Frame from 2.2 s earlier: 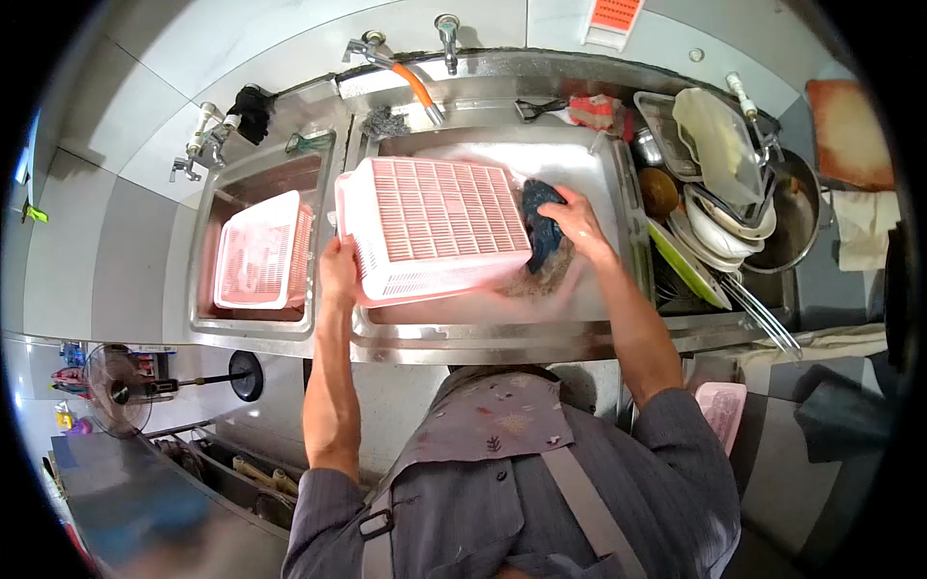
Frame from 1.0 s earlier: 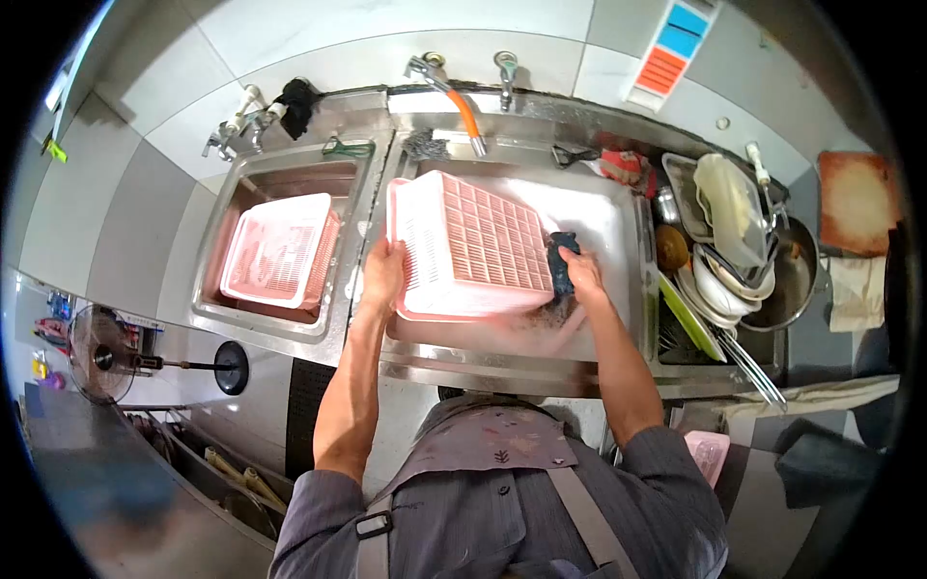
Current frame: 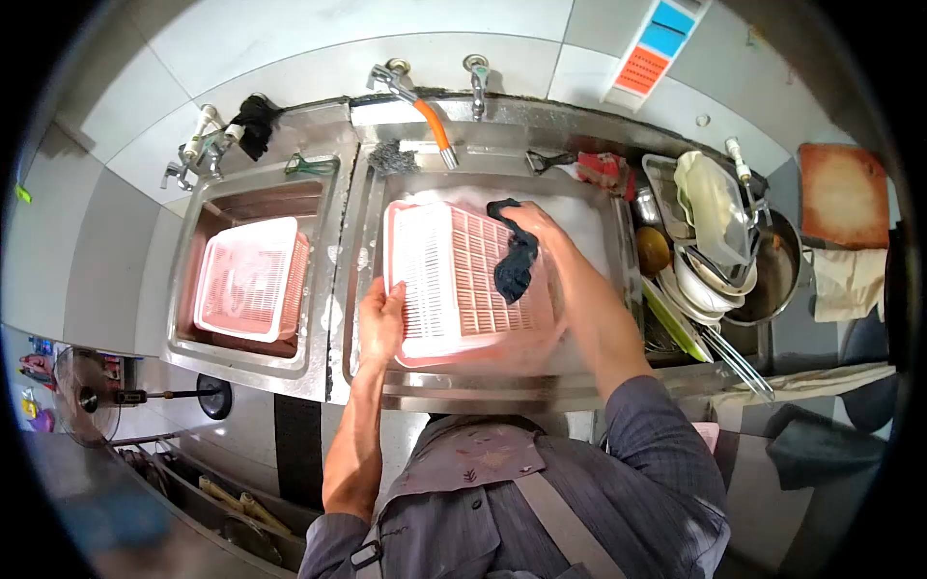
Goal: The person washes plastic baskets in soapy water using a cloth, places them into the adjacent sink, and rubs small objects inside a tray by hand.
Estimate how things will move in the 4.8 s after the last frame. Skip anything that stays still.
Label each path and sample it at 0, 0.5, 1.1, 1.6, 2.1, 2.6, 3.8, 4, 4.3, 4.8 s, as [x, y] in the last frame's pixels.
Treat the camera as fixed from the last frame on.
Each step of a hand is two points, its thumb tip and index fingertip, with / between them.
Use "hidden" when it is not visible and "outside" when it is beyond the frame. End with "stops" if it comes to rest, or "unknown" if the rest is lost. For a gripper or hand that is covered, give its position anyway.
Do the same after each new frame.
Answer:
pink plastic basket: [463, 281] [447, 282] [432, 259] [437, 251] [428, 265] [444, 247] [453, 256] [451, 256] [426, 260] [437, 260]
dark dishcloth: [514, 255] [520, 273] [538, 250] [486, 255] [525, 307] [534, 303] stops
left hand: [400, 283]/[406, 280] [375, 281]/[385, 278] [354, 267]/[361, 264] [390, 233]/[397, 229] [327, 259]/[343, 242] [337, 277]/[352, 265] [325, 270]/[347, 253] [322, 272]/[342, 256] [310, 277]/[323, 261] [299, 271]/[304, 256]
right hand: [501, 213]/[503, 217] [544, 266]/[545, 260] [539, 251]/[544, 249] [482, 310]/[513, 267] [533, 280]/[536, 272] [558, 248]/[542, 243] [595, 241]/[574, 196] [586, 243]/[566, 196] [546, 249]/[535, 228] [555, 234]/[540, 237]

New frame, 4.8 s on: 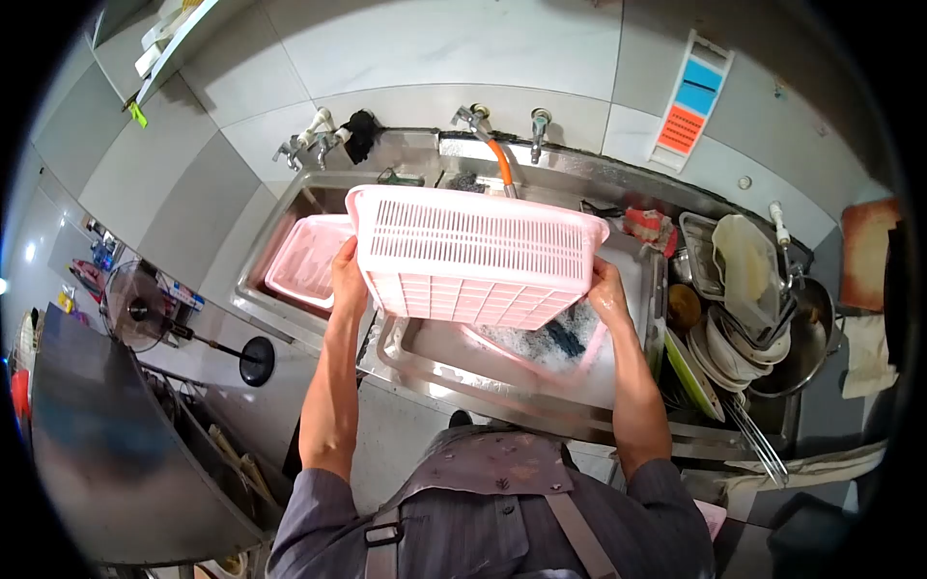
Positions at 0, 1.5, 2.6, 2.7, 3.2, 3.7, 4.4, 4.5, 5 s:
pink plastic basket: [475, 261] [433, 285] [471, 291] [470, 292] [476, 292] [486, 300] stops
dark dishcloth: [562, 339] [564, 337] [505, 286] [483, 275] [518, 280] [462, 267] [518, 310] [494, 309] [488, 276]
left hand: [367, 242]/[374, 233] [365, 280]/[370, 266] [422, 303]/[433, 286] [422, 303]/[434, 283] [419, 302]/[431, 287] [422, 309]/[430, 296] stops
right hand: [580, 261]/[568, 263] [568, 308]/[575, 302] [500, 281]/[515, 268] [478, 278]/[491, 261] [519, 294]/[520, 272] [461, 285]/[465, 265] [507, 315]/[527, 310] [486, 315]/[504, 305] [497, 286]/[492, 272]

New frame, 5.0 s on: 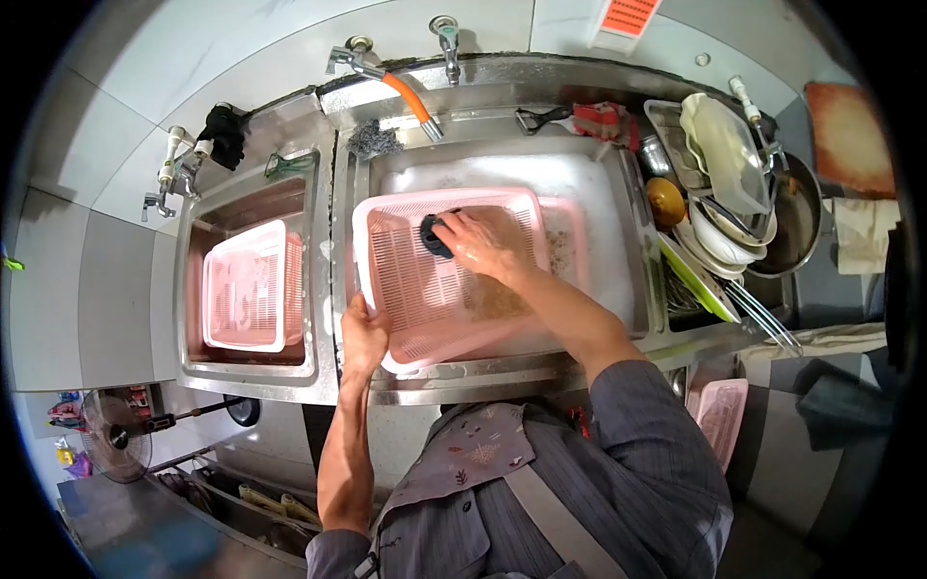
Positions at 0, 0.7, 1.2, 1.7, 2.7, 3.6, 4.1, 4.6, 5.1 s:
pink plastic basket: [446, 275] [455, 274] [453, 277] [461, 275] [458, 274] [460, 277] [453, 269] [458, 254] [444, 236]
dark dishcloth: [436, 234] [398, 279] [472, 232] [405, 284] [426, 291] [491, 250] [420, 290] [515, 269] [526, 282]
left hand: [382, 316]/[384, 294] [388, 316]/[390, 299] [386, 311]/[386, 294] [394, 310]/[394, 297] [389, 309]/[388, 298] [391, 309]/[392, 293] [388, 316]/[387, 304] [386, 326]/[385, 325] [374, 353]/[366, 315]
right hand: [453, 244]/[441, 230] [414, 308]/[404, 282] [482, 246]/[474, 231] [421, 313]/[410, 287] [433, 318]/[434, 293] [492, 273]/[502, 250] [446, 317]/[434, 289] [549, 305]/[541, 285] [545, 195]/[553, 156]

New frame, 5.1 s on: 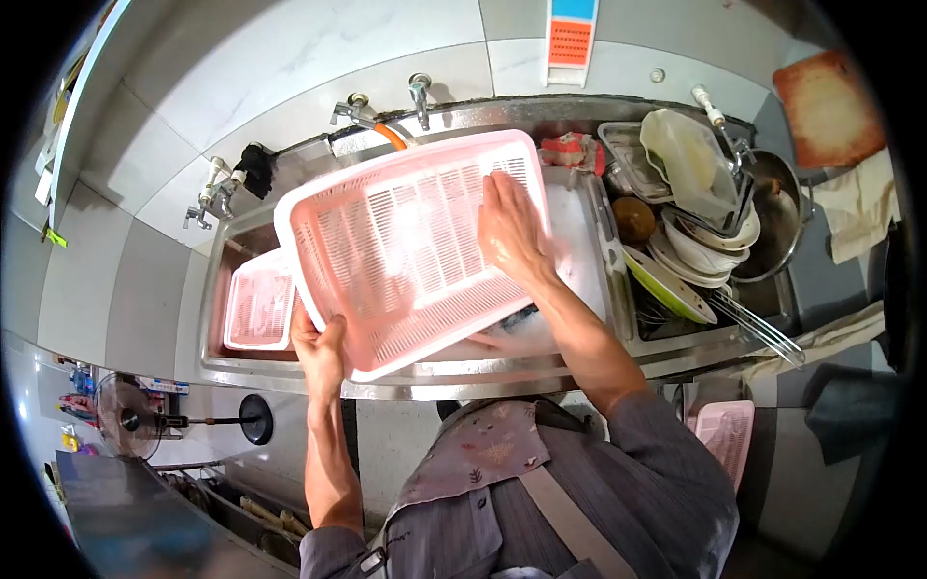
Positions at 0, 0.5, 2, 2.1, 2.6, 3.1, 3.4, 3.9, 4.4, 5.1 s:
pink plastic basket: [413, 249] [407, 252] [285, 284] [267, 284] [249, 302] [273, 301] stops
dark dishcloth: [519, 316] [519, 316] [519, 316] [519, 316] [519, 316] [530, 299] [496, 316] [492, 313] [416, 245] [532, 256]
pink plastic basket: [500, 333] [500, 333] [500, 333] [500, 333] [500, 333] [500, 333] [500, 333] [479, 281] [479, 280] [473, 295]
left hand: [339, 325]/[336, 295] [341, 326]/[340, 304] [250, 343]/[237, 340] [246, 343]/[235, 341] [284, 316]/[267, 308] [318, 328]/[314, 329] [336, 281]/[330, 270] [415, 297]/[407, 285] [418, 302]/[414, 292] [419, 307]/[413, 301]
right hand: [486, 208]/[488, 174] [445, 228]/[440, 207] [329, 282]/[338, 287] [300, 288]/[311, 289] [325, 286]/[332, 279] [514, 286]/[525, 272] [455, 293]/[474, 277] [501, 307]/[498, 288] [408, 257]/[398, 242] [540, 254]/[533, 225]

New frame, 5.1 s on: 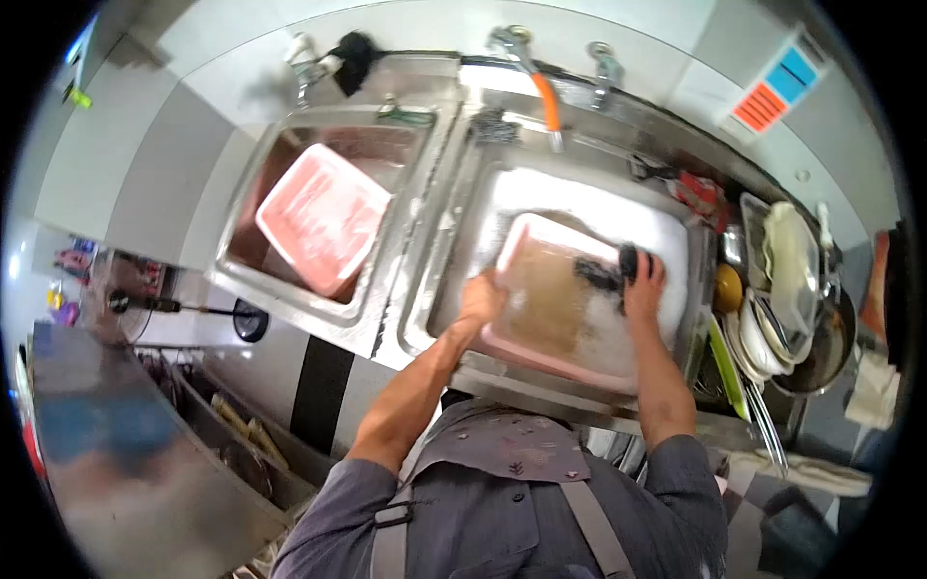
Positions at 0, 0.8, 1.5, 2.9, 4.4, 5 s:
dark dishcloth: [614, 269] [498, 290] [568, 298] [606, 249] [562, 260] [543, 276]
pink plastic basket: [565, 301] [582, 291] [558, 290] [563, 293] [553, 289] [570, 291]
left hand: [501, 289]/[493, 277] [480, 259]/[495, 262] [505, 280]/[505, 283] [489, 274]/[486, 279] [486, 276]/[483, 278] [494, 278]/[493, 281]
right hand: [631, 278]/[640, 250] [508, 309]/[500, 290] [579, 283]/[592, 263] [631, 248]/[624, 226] [595, 290]/[600, 283] [512, 299]/[516, 295]

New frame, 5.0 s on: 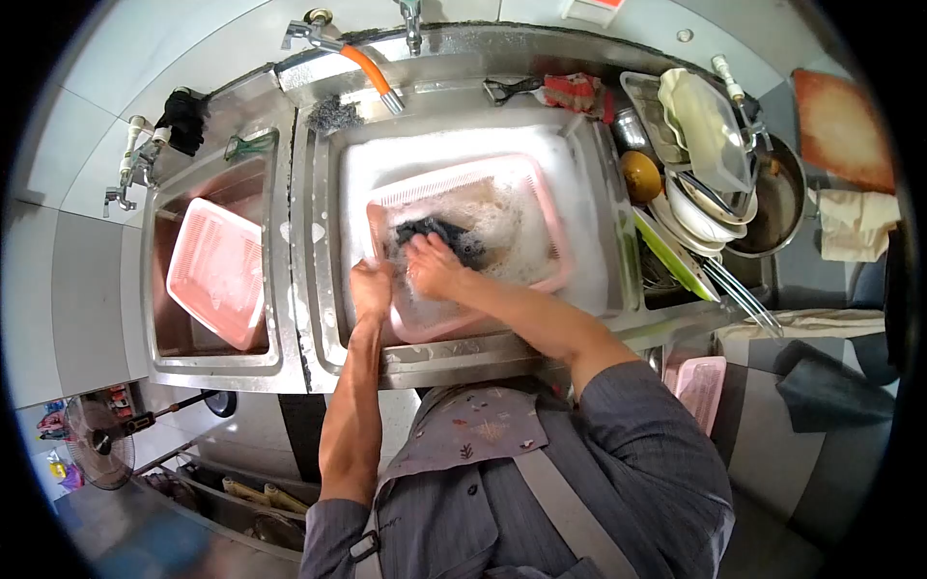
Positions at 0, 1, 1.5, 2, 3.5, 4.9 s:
dark dishcloth: [439, 239] [477, 264] [390, 261] [474, 198] [432, 253] [470, 278]
pink plastic basket: [469, 243] [465, 249] [469, 255] [455, 255] [451, 211] [429, 227]
left hand: [387, 264]/[389, 267] [374, 240]/[381, 250] [339, 238]/[387, 243] [380, 257]/[382, 250] [381, 244]/[386, 242] [355, 261]/[359, 265]
right hand: [416, 275]/[420, 269] [437, 305]/[451, 297] [384, 289]/[382, 272] [500, 161]/[501, 152] [436, 284]/[417, 246] [503, 273]/[504, 266]

